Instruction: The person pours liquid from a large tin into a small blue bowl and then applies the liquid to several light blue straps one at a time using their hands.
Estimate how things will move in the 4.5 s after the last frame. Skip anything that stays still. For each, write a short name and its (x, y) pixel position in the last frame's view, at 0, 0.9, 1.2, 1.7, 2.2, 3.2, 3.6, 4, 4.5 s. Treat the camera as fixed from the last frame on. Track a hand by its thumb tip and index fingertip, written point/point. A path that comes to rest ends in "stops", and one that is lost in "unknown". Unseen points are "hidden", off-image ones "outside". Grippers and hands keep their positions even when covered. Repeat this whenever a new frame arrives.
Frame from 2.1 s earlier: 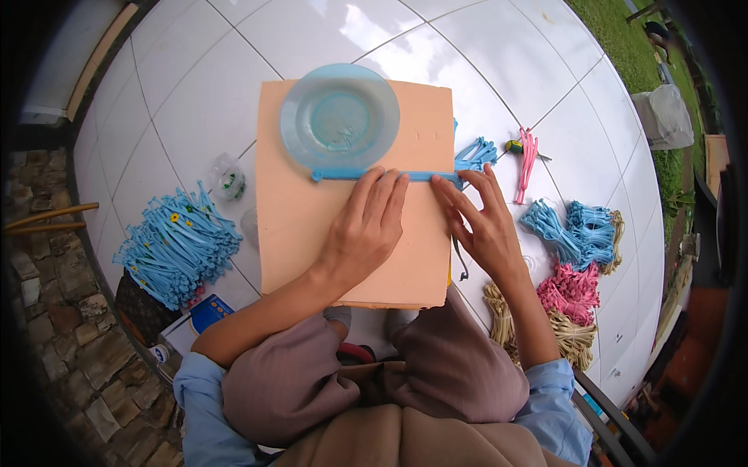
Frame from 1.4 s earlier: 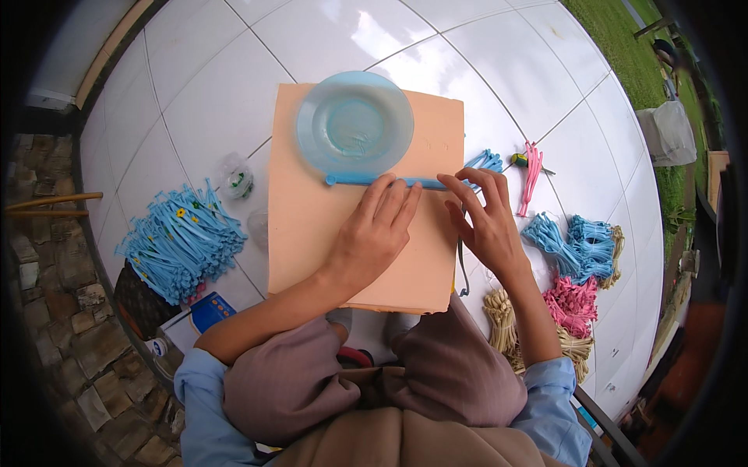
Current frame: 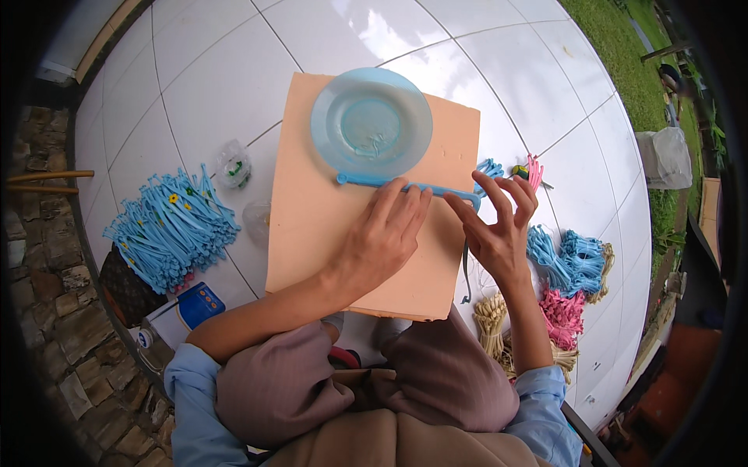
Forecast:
light blue strap: (444, 193) (462, 198) (507, 252) (481, 319) (519, 352) (470, 383) (522, 432) (549, 444) (611, 423)
left hand: (401, 229)/(418, 194) (402, 227)/(422, 196) (378, 233)/(389, 231) (376, 276)/(374, 259) (335, 242)/(292, 159) (472, 381)/(474, 409) (465, 441)/(447, 448) (476, 463)/(474, 430) outside/(481, 453)
right hand: (465, 213)/(452, 198) (478, 206)/(489, 182) (526, 242)/(540, 215) (504, 312)/(503, 296) (552, 330)/(553, 326) (528, 309)/(500, 207) outside/(669, 346) outside/(576, 423) unknown

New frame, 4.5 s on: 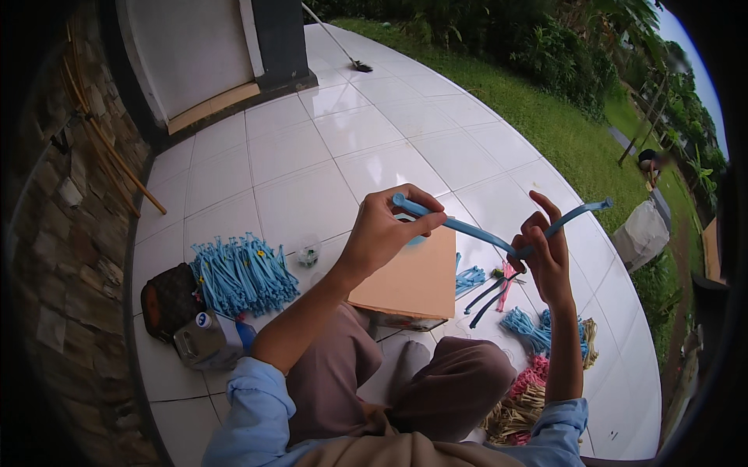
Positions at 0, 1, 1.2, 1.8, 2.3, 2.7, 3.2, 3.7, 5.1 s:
light blue strap: (510, 250) (457, 262) (457, 262) (456, 264) (457, 264) (457, 263) (458, 267) (453, 265) (440, 263)
left hand: (441, 215)/(438, 209) (404, 271)/(416, 262) (407, 269)/(423, 261) (410, 271)/(420, 266) (413, 276)/(433, 264) (414, 275)/(433, 263) (414, 271)/(438, 263) (415, 272)/(436, 263) (419, 274)/(432, 266)
right hand: (534, 225)/(531, 195) (458, 251)/(458, 237) (458, 251)/(457, 238) (456, 256)/(470, 233) (460, 263)/(475, 235) (462, 265)/(480, 236) (462, 268)/(473, 246) (463, 273)/(455, 255) (449, 259)/(433, 237)

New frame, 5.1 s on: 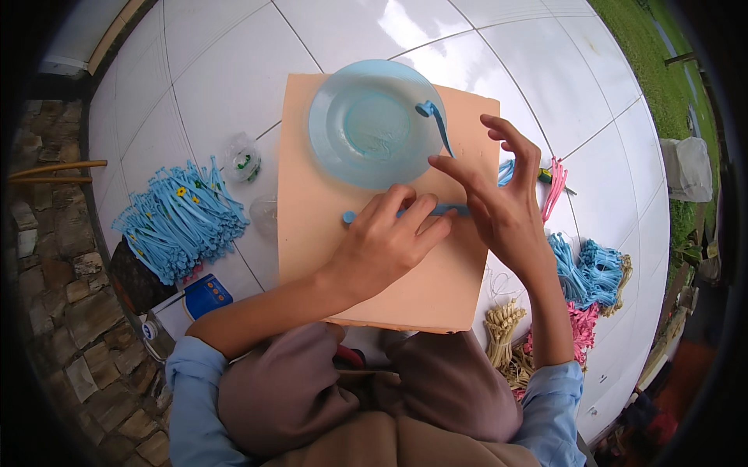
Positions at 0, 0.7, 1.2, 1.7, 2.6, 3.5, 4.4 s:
light blue strap: (456, 210) (455, 210) (476, 213) (484, 213) hidden (205, 210) (323, 168)
left hand: (413, 224)/(440, 211) (419, 231)/(438, 216) (418, 227)/(442, 211) (415, 226)/(440, 211) outside (156, 186)/(175, 193) (283, 207)/(266, 194)
right hand: (475, 195)/(443, 161) (459, 160)/(423, 136) (498, 200)/(475, 207) (493, 202)/(478, 196) unknown

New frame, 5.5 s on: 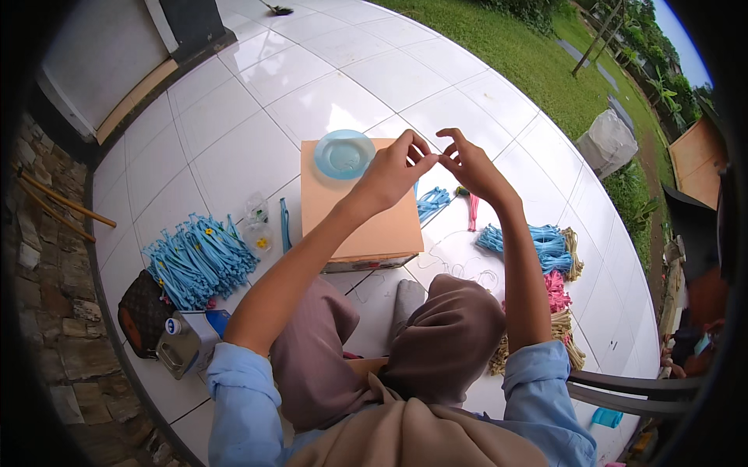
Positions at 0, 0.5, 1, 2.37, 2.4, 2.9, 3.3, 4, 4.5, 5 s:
light blue strap: hidden hidden hidden hidden hidden hidden (501, 197) (381, 150) (349, 199) (332, 213)
light blue strap: hidden hidden hidden hidden hidden hidden (514, 185) (428, 142) (378, 210) (377, 221)
left hand: (436, 158)/(424, 156) (422, 222)/(419, 214) (430, 208)/(440, 195) (496, 184)/(496, 176) (498, 185)/(496, 177) (477, 183)/(473, 172) (483, 213)/(480, 200) (380, 186)/(375, 174) (353, 168)/(359, 183) (286, 142)/(296, 187)
right hand: (438, 159)/(440, 137) (423, 222)/(433, 201) (444, 208)/(454, 191) (507, 169)/(537, 157) (509, 169)/(537, 158) (524, 167)/(542, 158) (549, 147)/(553, 135) (423, 163)/(457, 107) (351, 161)/(381, 120) (411, 109)/(391, 100)

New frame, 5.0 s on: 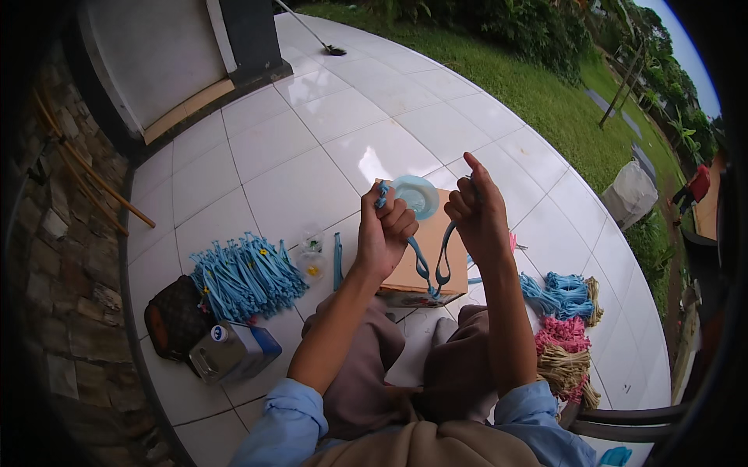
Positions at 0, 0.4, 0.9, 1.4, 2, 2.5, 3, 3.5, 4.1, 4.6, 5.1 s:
light blue strap: (411, 242) (464, 247) (491, 253) (488, 238) (463, 245) (455, 245) (450, 242) (476, 228) (458, 252) (468, 244) (462, 241)
light blue strap: (445, 251) (490, 285) hidden hidden hidden hidden hidden hidden hidden hidden hidden
left hand: (378, 180)/(382, 218) (458, 181)/(466, 206) (493, 207)/(500, 228) (448, 203)/(450, 192) (398, 226)/(396, 227) (373, 225)/(361, 203) (372, 237)/(351, 216) (455, 218)/(445, 203) (447, 218)/(441, 200) (423, 199)/(421, 191) (433, 194)/(428, 171)
right hand: (479, 165)/(460, 156) (524, 259)/(551, 242) (488, 259)/(494, 233) (485, 243)/(483, 222) (466, 248)/(475, 210) (461, 250)/(468, 217) (459, 243)/(468, 216) (491, 224)/(506, 195) (457, 243)/(447, 228) (474, 235)/(466, 219) (464, 245)/(455, 229)

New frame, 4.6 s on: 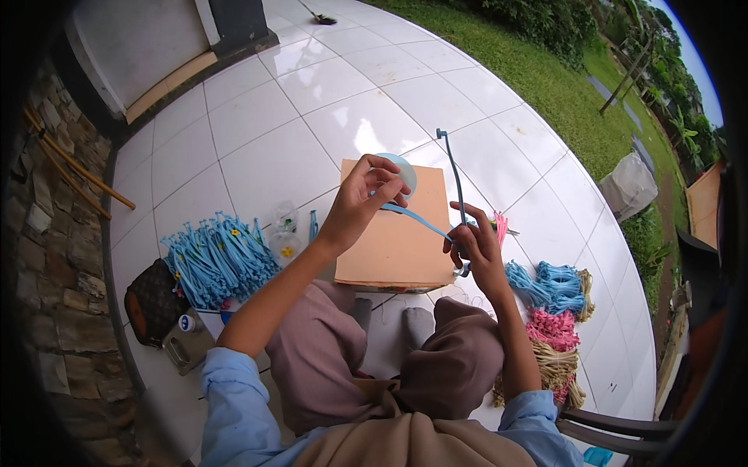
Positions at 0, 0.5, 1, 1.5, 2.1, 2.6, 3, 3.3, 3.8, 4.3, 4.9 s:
light blue strap: (451, 238) (444, 234) (450, 235) (453, 216) (444, 214) (443, 216) (444, 218) (444, 219) (435, 218) (428, 218) (427, 215)
left hand: (398, 183)/(396, 172) (410, 177)/(406, 148) (400, 186)/(391, 174) (385, 227)/(413, 222) (388, 232)/(407, 216) (403, 236)/(425, 217) (401, 243)/(422, 218) (405, 247)/(422, 218) (409, 249)/(419, 219) stops
right hand: (459, 227)/(451, 207) (447, 237)/(438, 218) (443, 257)/(442, 221) (463, 228)/(461, 198) (451, 227)/(455, 206) (448, 231)/(457, 209) (443, 239)/(460, 210) (443, 240)/(459, 213) (446, 236)/(442, 215) (450, 235)/(433, 216) (439, 216)/(429, 195)

